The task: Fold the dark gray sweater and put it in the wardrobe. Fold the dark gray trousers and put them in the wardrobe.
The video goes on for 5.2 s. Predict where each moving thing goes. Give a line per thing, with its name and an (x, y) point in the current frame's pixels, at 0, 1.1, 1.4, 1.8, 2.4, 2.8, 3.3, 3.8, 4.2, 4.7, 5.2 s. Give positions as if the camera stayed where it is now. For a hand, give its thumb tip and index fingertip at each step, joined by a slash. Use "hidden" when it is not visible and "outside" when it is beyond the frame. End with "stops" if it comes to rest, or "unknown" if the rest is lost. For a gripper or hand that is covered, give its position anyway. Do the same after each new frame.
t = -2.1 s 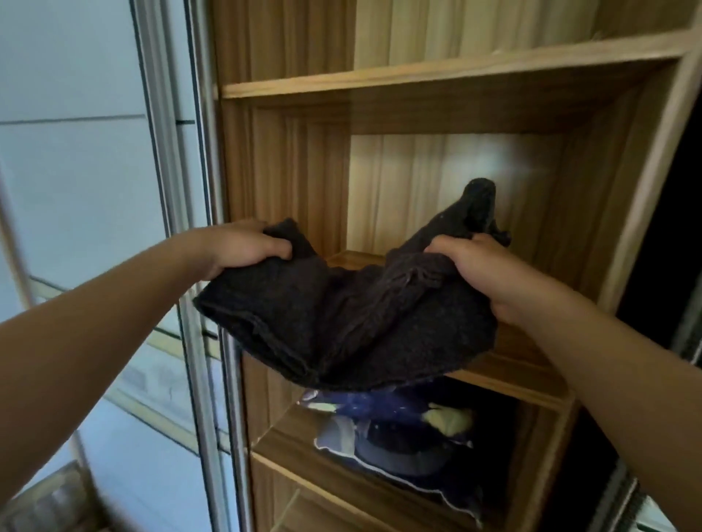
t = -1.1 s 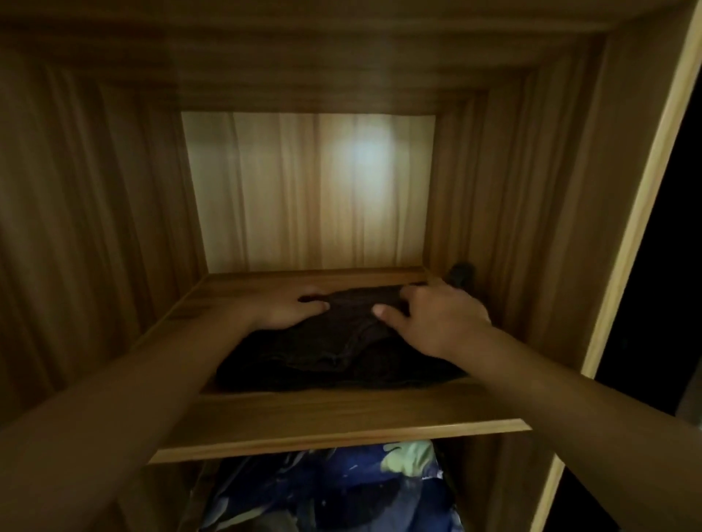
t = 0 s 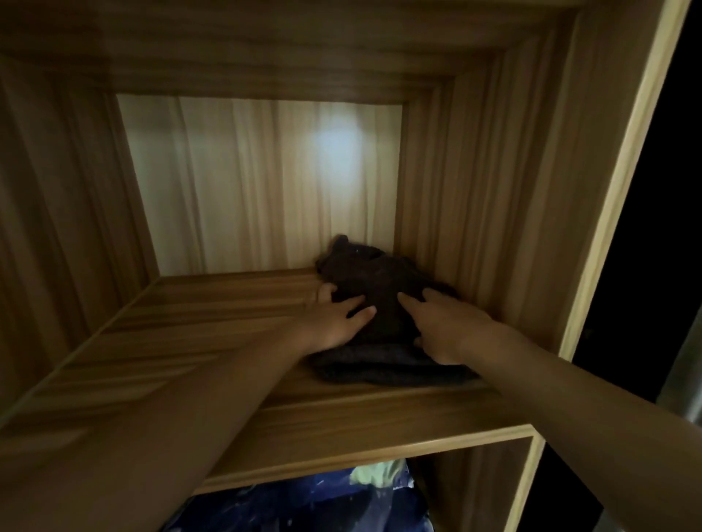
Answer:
dark gray knit sweater: (386, 313) (372, 288) (379, 279) (379, 279) (379, 279) hidden hidden hidden hidden hidden hidden
left hand: (373, 305)/(364, 297) (303, 371)/(295, 356) (227, 503)/(201, 522) outside outside outside outside outside outside outside unknown
right hand: (415, 339)/(402, 287) (407, 369)/(409, 353) (372, 476)/(400, 468) outside outside outside outside unknown

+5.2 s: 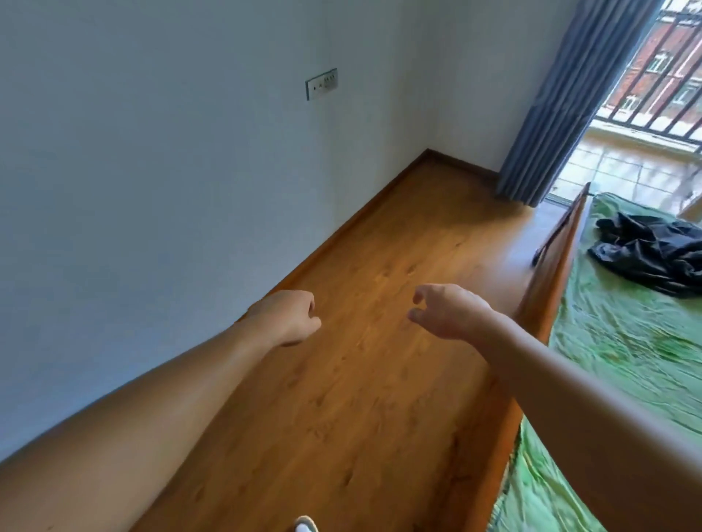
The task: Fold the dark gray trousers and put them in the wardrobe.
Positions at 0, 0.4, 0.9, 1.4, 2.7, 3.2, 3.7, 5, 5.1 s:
dark gray trousers: (653, 252) (653, 252) (653, 252) (653, 252) (674, 243) (687, 231) outside outside outside
left hand: (317, 313)/(312, 304) (427, 235)/(422, 232) (557, 171)/(551, 169) (608, 139)/(606, 141) (602, 224)/(620, 234) (636, 210)/(647, 220) outside outside outside
right hand: (408, 310)/(415, 299) (505, 254)/(513, 256) (622, 199)/(632, 207) (653, 170)/(662, 179) (605, 248)/(613, 252) (640, 254)/(645, 254) outside outside outside

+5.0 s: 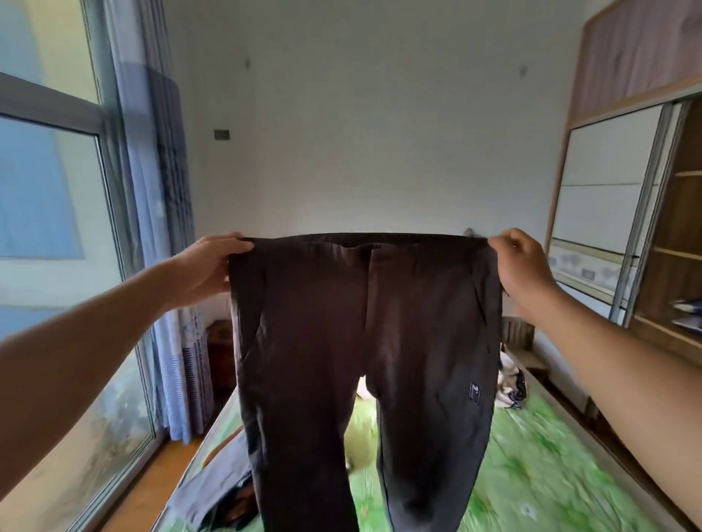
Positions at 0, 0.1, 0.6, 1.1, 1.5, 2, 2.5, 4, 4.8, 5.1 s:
dark gray trousers: (367, 362) (375, 362) (383, 400) (393, 407) (422, 417) (495, 421) (521, 436) (584, 407) (571, 400) (556, 392)
left hand: (253, 253)/(263, 255) (258, 246)/(267, 248) (362, 287)/(364, 288) (399, 324)/(406, 311) (413, 315)/(434, 309) (468, 304)/(495, 300) (469, 310)/(507, 300) (477, 255)/(496, 208) (517, 225)/(509, 215) (505, 213)/(500, 207)
right hand: (490, 239)/(490, 251) (495, 231)/(495, 241) (421, 284)/(420, 285) (427, 289)/(414, 294) (483, 341)/(480, 331) (566, 339)/(562, 331) (573, 354)/(559, 354) (592, 265)/(594, 234) (583, 379)/(592, 383) (587, 347)/(578, 349)

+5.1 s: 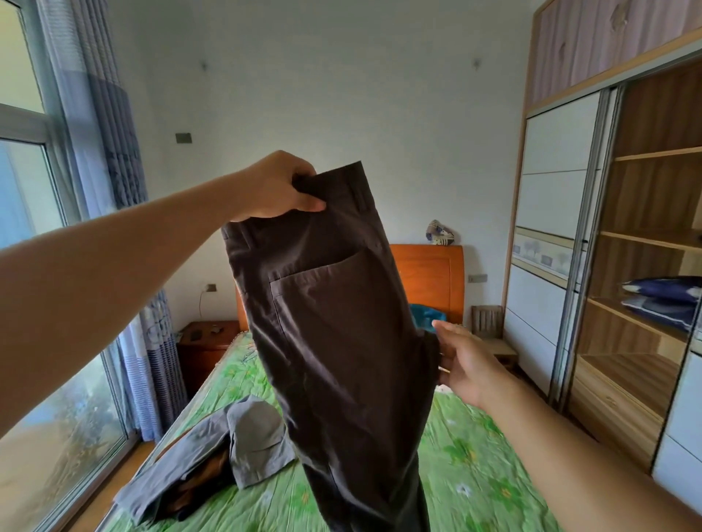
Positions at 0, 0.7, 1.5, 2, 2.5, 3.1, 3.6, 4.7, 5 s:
dark gray trousers: (351, 367) (332, 354) (331, 362) (377, 304) (352, 343) (333, 484) (336, 491) outside outside
left hand: (323, 206)/(319, 200) (302, 189)/(299, 184) (264, 214)/(258, 202) (284, 156)/(263, 135) (298, 250)/(309, 250) (299, 417)/(310, 422) (311, 446)/(309, 435) outside outside
right hand: (432, 327)/(426, 330) (386, 338)/(394, 318) (354, 203)/(349, 195) (428, 146)/(415, 145) (400, 243)/(391, 235) (370, 427)/(375, 416) (351, 432)/(359, 425) outside outside

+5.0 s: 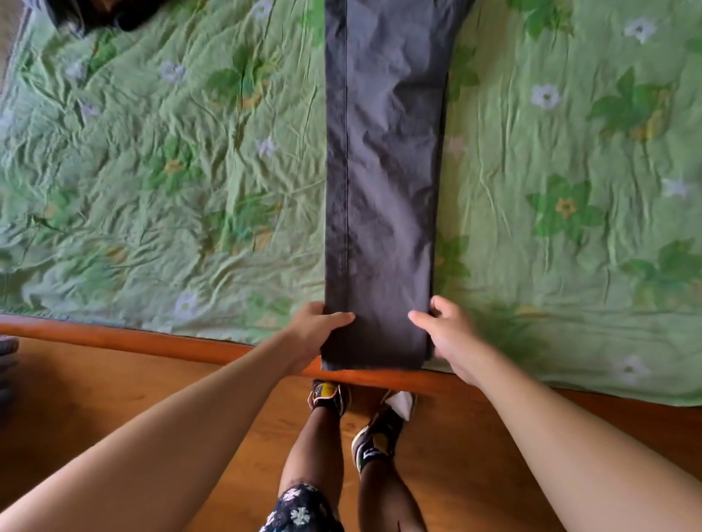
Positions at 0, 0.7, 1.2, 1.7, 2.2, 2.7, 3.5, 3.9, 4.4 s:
dark gray trousers: (386, 143) (388, 104) (387, 23) (382, 47) (405, 153) (404, 116) (403, 113) (403, 191) (402, 179)
left hand: (355, 318)/(354, 316) (325, 288)/(343, 278) (360, 134)/(367, 146) (343, 156)/(342, 170) (350, 309)/(364, 292) (353, 198)/(352, 185) (354, 243)/(358, 244) (354, 328)/(359, 328) (354, 178)/(360, 179)
right hand: (405, 312)/(412, 319) (422, 303)/(401, 289) (403, 129)/(408, 149) (410, 159)/(406, 168) (429, 282)/(441, 274) (427, 202)/(439, 192) (426, 228)/(428, 233) (427, 319)/(431, 317) (410, 171)/(412, 168)

